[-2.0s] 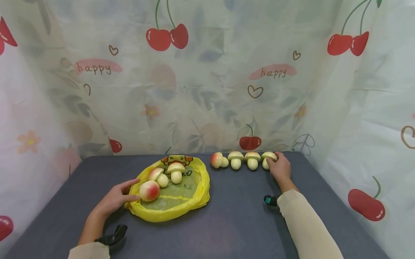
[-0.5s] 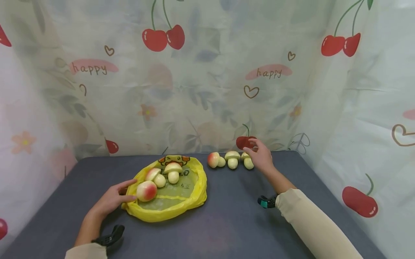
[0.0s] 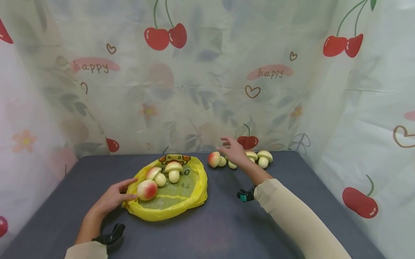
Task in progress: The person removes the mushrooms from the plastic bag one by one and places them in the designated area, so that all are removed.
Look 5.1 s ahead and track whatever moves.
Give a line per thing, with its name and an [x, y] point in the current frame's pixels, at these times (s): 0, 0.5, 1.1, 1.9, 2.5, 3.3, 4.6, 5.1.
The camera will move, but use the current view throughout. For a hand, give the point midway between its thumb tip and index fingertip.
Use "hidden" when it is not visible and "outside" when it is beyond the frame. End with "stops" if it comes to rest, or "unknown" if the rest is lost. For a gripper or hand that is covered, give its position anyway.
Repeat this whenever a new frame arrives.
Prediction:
toy mushroom: [174, 170] [174, 170] [174, 170] [172, 174] [172, 181] [179, 182] [202, 166] [213, 170]
right hand: [218, 142] [200, 148] [184, 159] [169, 170] [172, 183] [177, 179] [200, 162] [213, 165]

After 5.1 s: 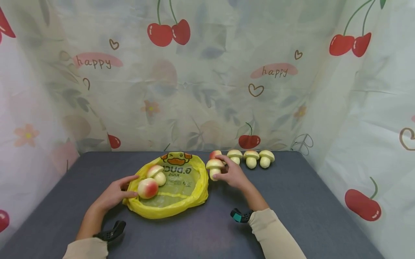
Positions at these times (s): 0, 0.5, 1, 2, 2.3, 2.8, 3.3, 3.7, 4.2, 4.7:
right hand: [214, 164] [217, 168] [217, 169] [219, 168] [224, 168] [217, 172] [199, 169] [184, 166] [171, 161] [163, 164]

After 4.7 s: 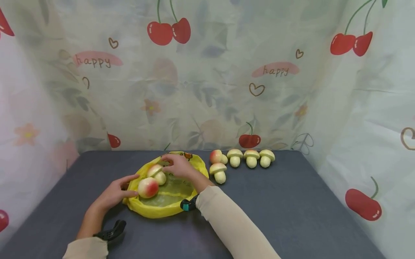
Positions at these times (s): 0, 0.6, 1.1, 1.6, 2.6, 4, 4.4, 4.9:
toy mushroom: [157, 173] [158, 180] [161, 181] [170, 182] [204, 164] [235, 172] stops
right hand: [163, 163] [159, 174] [161, 178] [170, 177] [203, 161] [234, 167] stops

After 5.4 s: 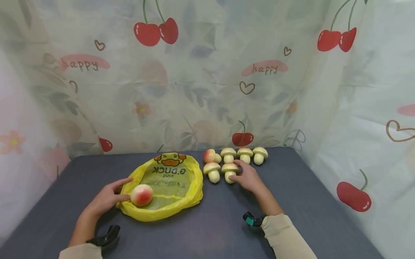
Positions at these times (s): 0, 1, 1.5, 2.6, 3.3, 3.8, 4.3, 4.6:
toy mushroom: [141, 194] [141, 194] [141, 194] [140, 196] [146, 200] [153, 201] [165, 196] [175, 185]
right hand: [231, 167] [213, 163] [185, 166] [142, 187] [144, 197] [151, 200] [162, 195] [170, 185]

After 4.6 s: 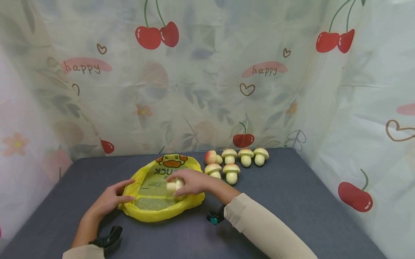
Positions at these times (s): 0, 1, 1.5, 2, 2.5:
toy mushroom: [176, 186] [223, 163] [244, 165] [254, 173] [254, 173]
right hand: [172, 186] [218, 163] [238, 165] [247, 172] [248, 171]

